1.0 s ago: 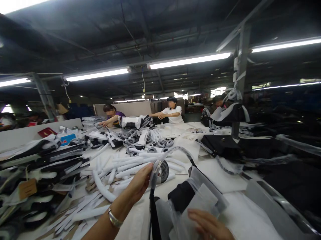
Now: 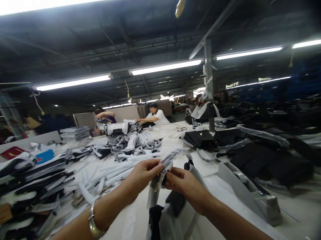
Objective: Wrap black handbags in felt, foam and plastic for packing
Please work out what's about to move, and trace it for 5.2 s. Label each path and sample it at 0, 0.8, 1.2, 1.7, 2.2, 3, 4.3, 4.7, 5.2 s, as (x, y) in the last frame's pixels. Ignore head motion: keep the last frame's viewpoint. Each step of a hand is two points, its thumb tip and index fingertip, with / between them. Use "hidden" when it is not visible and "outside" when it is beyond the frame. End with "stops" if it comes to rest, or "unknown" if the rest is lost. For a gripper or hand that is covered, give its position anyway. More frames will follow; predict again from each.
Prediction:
black handbag with plastic-wrapped handle: (175, 207) (181, 213) (184, 204) (180, 202) (175, 199) (169, 206) (170, 208) stops
coiled strap in plastic: (165, 177) (174, 179) (170, 174) (168, 174) (166, 173) (168, 172) (172, 169) (173, 165) (171, 166)
piece of masking tape: hidden hidden hidden hidden (246, 176) (170, 173) (169, 170) (168, 172) (163, 169)
left hand: (168, 163)/(170, 167) (173, 167)/(172, 178) (166, 166)/(164, 166) unknown
right hand: (166, 173)/(160, 170) (175, 164)/(172, 180) (237, 195)/(228, 194) (285, 209)/(280, 210) (255, 188)/(253, 192) (170, 175)/(169, 184) (177, 173)/(171, 168) (170, 170)/(169, 170) (167, 171)/(167, 171)

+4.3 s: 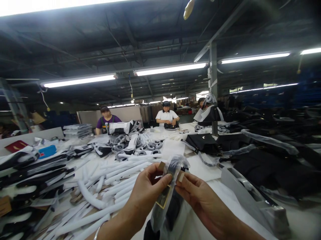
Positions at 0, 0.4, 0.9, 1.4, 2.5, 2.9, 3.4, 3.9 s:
black handbag with plastic-wrapped handle: (172, 212) (171, 212) (171, 213) (177, 214) (175, 214) (182, 205) (180, 205) (177, 204)
coiled strap in plastic: (175, 171) (175, 167) (173, 167) (174, 164) (177, 167) (172, 169) (170, 171) (167, 172)
piece of masking tape: (172, 172) (170, 174) (165, 171) (167, 169) (171, 174) (169, 173) (167, 172) (164, 172)
left hand: (174, 174)/(171, 172) (171, 176)/(174, 170) (163, 174)/(166, 163) (165, 178)/(167, 162) (176, 173)/(171, 166) (175, 173)/(165, 164) (172, 172)/(163, 164) (167, 171)/(159, 164)
right hand: (180, 175)/(173, 170) (173, 172)/(171, 172) (170, 172)/(169, 173) (169, 171)/(170, 173) (175, 171)/(170, 172) (215, 175)/(212, 173) (260, 182)/(258, 197) (295, 215)/(288, 221)

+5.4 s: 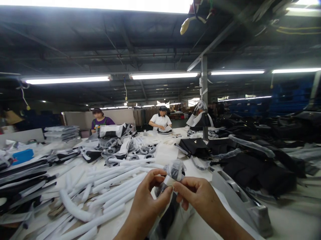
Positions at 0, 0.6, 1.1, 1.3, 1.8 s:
black handbag with plastic-wrapped handle: (168, 215) (173, 222) (174, 224) (173, 224) (175, 222)
coiled strap in plastic: (174, 173) (178, 178) (178, 177) (177, 177) (179, 180)
piece of masking tape: (170, 181) (174, 187) (173, 185) (171, 184) (174, 188)
left hand: (171, 188)/(166, 176) (178, 192)/(171, 179) (178, 189)/(171, 180) (178, 188)/(171, 179) (178, 191)/(171, 184)
right hand: (172, 183)/(176, 198) (178, 188)/(175, 191) (177, 185)/(178, 187) (175, 184)/(179, 187) (184, 190)/(185, 181)

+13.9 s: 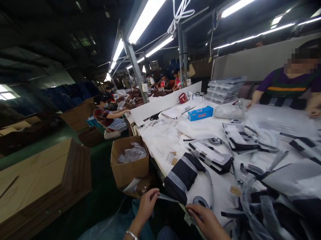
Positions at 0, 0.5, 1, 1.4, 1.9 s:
small plastic packet with brown tags: (173, 155) (171, 152) (172, 156) (173, 155) (159, 144)
left hand: (159, 191)/(160, 190) (173, 157)/(173, 153) (172, 158)/(173, 155) (175, 156)/(175, 156) (161, 147)/(161, 148)
right hand: (188, 209)/(183, 210) (166, 165)/(169, 164) (169, 165)/(176, 162) (170, 165)/(173, 159) (170, 160)/(170, 158)

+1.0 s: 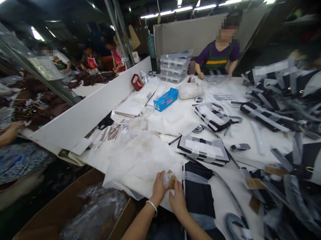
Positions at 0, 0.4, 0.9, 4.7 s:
small plastic packet with brown tags: (169, 179) (171, 177) (147, 181) hidden
left hand: (170, 180)/(167, 173) (172, 177)/(171, 174) (151, 182)/(150, 180) unknown
right hand: (171, 193)/(174, 179) (171, 193)/(170, 179) (174, 192)/(170, 185) unknown

